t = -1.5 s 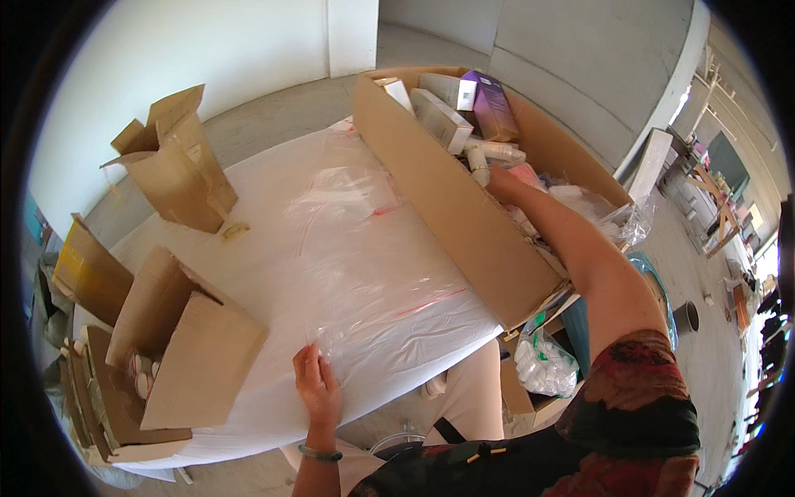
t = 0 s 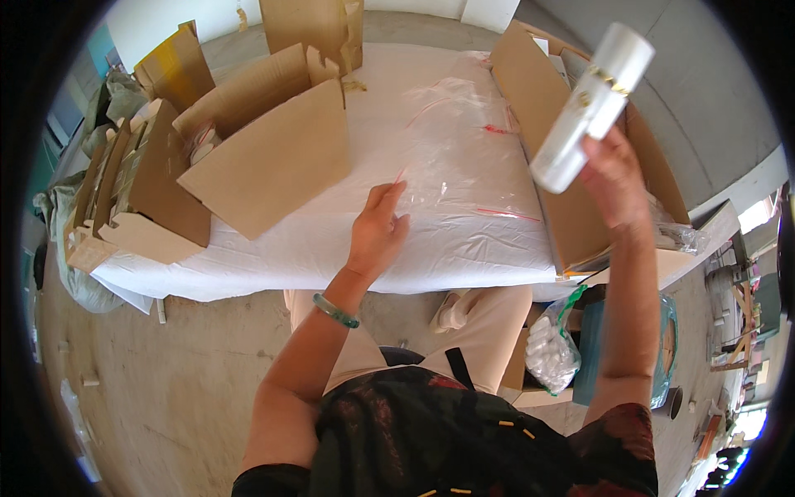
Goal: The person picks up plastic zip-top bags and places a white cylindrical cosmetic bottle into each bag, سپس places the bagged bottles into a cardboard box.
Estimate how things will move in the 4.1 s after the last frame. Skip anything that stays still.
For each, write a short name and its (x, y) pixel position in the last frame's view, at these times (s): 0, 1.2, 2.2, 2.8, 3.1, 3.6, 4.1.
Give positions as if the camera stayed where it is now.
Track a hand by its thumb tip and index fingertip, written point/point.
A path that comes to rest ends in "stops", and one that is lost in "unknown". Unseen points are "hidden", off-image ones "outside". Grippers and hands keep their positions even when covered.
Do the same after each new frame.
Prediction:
white cosmetic bottle with gold band: (593, 108) (436, 198) (428, 216) (426, 213) (441, 227) (408, 202) (402, 208)
clear zip-top bag with red seal: (441, 186) (426, 192) (421, 201) (423, 196) (443, 203) (419, 175) (397, 187)
left hand: (403, 219)/(404, 188) (422, 221)/(421, 175) (364, 211)/(366, 203) (343, 186)/(364, 199) (369, 202)/(386, 189) (373, 191)/(385, 190) (365, 200)/(379, 198)
right hand: (586, 138)/(568, 109) (438, 220)/(458, 162) (470, 202)/(476, 192) (488, 187)/(481, 197) (501, 182)/(494, 191) (608, 122)/(605, 115) (593, 189)/(591, 183)

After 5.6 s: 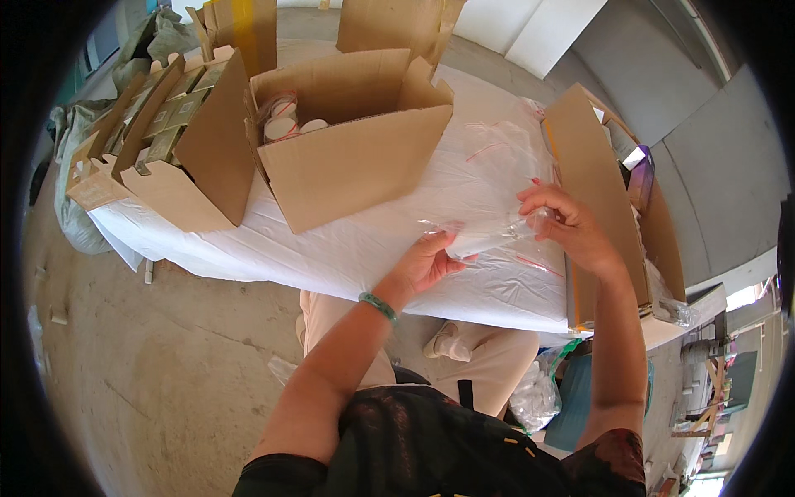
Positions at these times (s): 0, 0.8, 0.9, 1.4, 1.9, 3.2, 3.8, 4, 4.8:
white cosmetic bottle with gold band: (491, 234) (566, 94) (492, 48) (320, 96) (309, 97) hidden hidden hidden hidden
clear zip-top bag with red seal: (487, 231) (554, 69) (485, 28) (312, 95) (302, 100) hidden hidden hidden hidden
white cylindrical cosmetic bottle: hidden hidden hidden hidden hidden hidden (364, 153) (362, 131) (319, 99)
left hand: (451, 230)/(465, 227) (411, 226)/(411, 220) (399, 225)/(397, 223) (401, 226)/(398, 224) (402, 227)/(400, 224) (299, 129)/(317, 106) (297, 113)/(313, 90) (304, 124)/(322, 107) (304, 128)/(316, 114)
right hand: (531, 228)/(526, 211) (637, 95)/(628, 82) (584, 38)/(578, 27) (319, 95)/(315, 79) (304, 112)/(297, 87) (345, 146)/(347, 141) (375, 160)/(376, 149) (387, 137)/(386, 117) (323, 110)/(313, 95)

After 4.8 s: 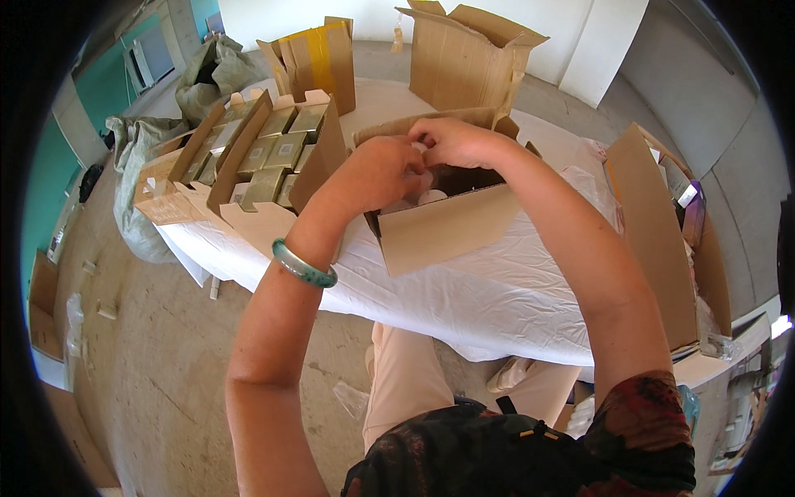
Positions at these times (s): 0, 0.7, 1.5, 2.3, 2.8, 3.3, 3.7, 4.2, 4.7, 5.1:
empty clear zip-top bag with red seal: hidden hidden hidden hidden (595, 278) (596, 273) (597, 259) (578, 275) (577, 297) (607, 308)
left hand: (411, 181)/(420, 169) (435, 174)/(430, 173) (422, 169)/(418, 170) (481, 122)/(496, 106) (553, 271)/(566, 255) (537, 284)/(543, 275) (535, 264)/(535, 261) (540, 236)/(543, 244) (559, 280)/(555, 283) (582, 292)/(565, 301)
right hand: (421, 162)/(410, 146) (434, 216)/(432, 207) (425, 214)/(420, 214) (590, 162)/(581, 140) (626, 276)/(626, 262) (562, 264)/(571, 247) (588, 281)/(589, 277) (570, 310)/(570, 308) (576, 308)/(578, 301) (577, 316)/(584, 299)

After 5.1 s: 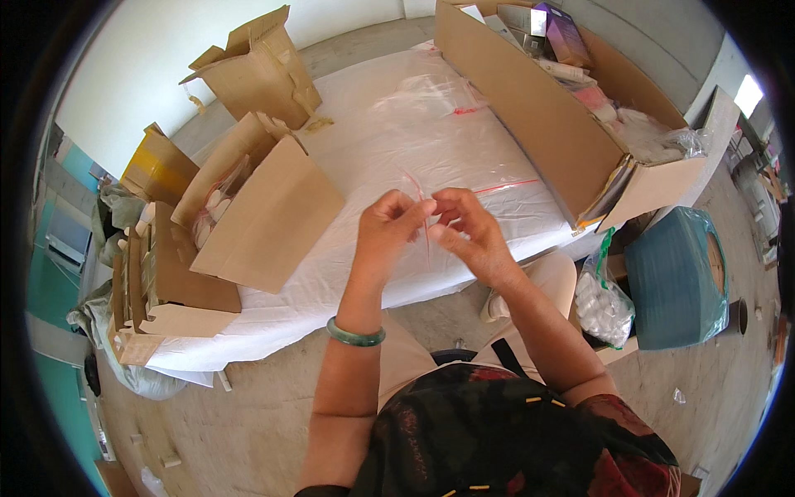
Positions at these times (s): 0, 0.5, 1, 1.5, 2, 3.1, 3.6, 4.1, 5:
empty clear zip-top bag with red seal: (429, 203) (453, 203) (456, 200) (463, 194) (467, 189) (450, 178) (449, 184) (448, 184) (430, 176)
left hand: (425, 198)/(414, 219) (447, 210)/(438, 213) (427, 201)/(423, 197) (453, 227)/(463, 225) (441, 229)/(451, 223) (414, 210)/(415, 196) (414, 212)/(415, 197) (412, 212)/(414, 196) (409, 200)/(406, 184)
right hand: (435, 226)/(438, 202) (470, 213)/(462, 209) (479, 221)/(478, 202) (471, 248)/(460, 230) (455, 241)/(467, 200) (595, 122)/(588, 112) (594, 142)/(597, 124) (595, 150)/(606, 138) (546, 48)/(539, 39)

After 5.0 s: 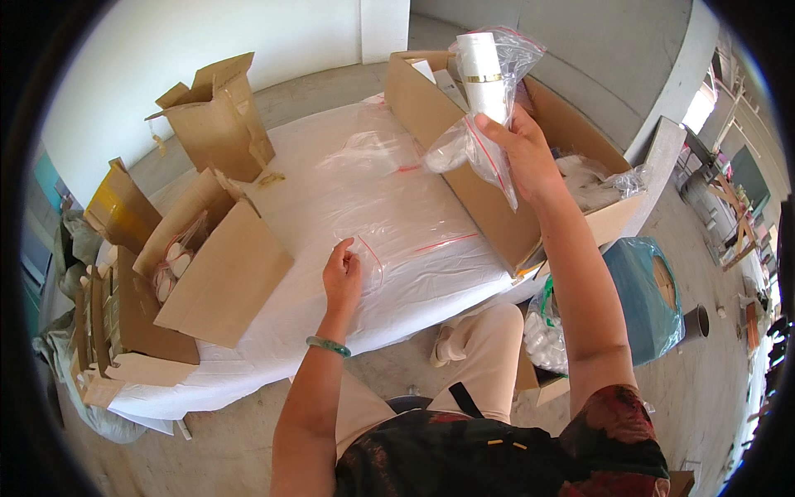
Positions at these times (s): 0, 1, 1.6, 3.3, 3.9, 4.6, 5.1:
empty clear zip-top bag with red seal: (373, 236) (336, 254) stops
white gold-banded bottle in clear zip bag: (487, 97) (363, 276) (384, 317) (387, 330) (367, 320) (376, 330) (386, 315)
left hand: (353, 258)/(351, 243) (359, 279)/(357, 258) (392, 331)/(390, 304) (383, 313)/(387, 301) (374, 313)/(361, 289) (386, 350)/(377, 313) (362, 360)/(357, 318)
right hand: (482, 114)/(477, 103) (374, 307)/(369, 272) (418, 307)/(414, 289) (412, 325)/(406, 315) (393, 318)/(387, 297) (408, 321)/(406, 312) (435, 297)/(438, 298)

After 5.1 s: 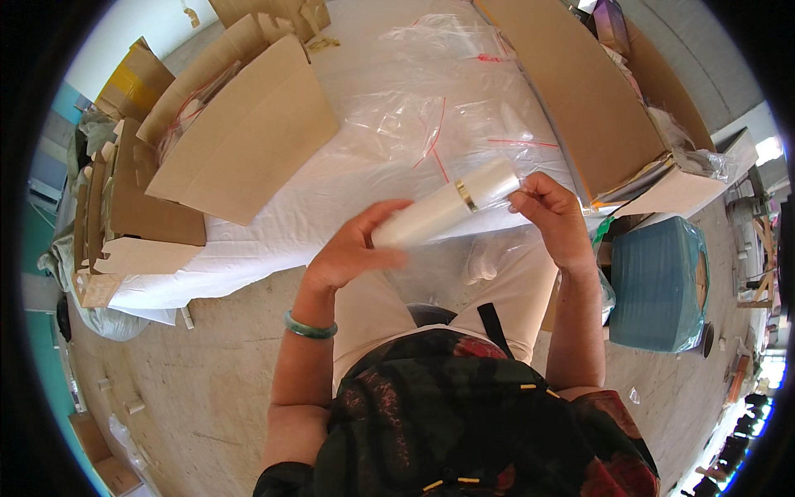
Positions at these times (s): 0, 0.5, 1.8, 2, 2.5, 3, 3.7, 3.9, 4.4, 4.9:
white gold-banded bottle in clear zip bag: (447, 206) (447, 189) (441, 195) (439, 200) (440, 230) (368, 216) (161, 37) (221, 26) (236, 95) (241, 94)
left hand: (406, 256)/(407, 204) (400, 226)/(389, 176) (374, 212)/(380, 192) (378, 220)/(380, 198) (422, 269)/(431, 225) (380, 265)/(376, 188) (153, 3)/outside (226, 3)/outside (227, 86)/(232, 66) (227, 97)/(229, 79)
right hand: (512, 199)/(514, 201) (514, 203)/(512, 172) (525, 181)/(506, 162) (514, 185)/(502, 165) (483, 220)/(467, 181) (404, 217)/(371, 172) (280, 118)/(248, 82) (326, 168)/(303, 147) (349, 208)/(337, 202) (348, 210)/(338, 203)

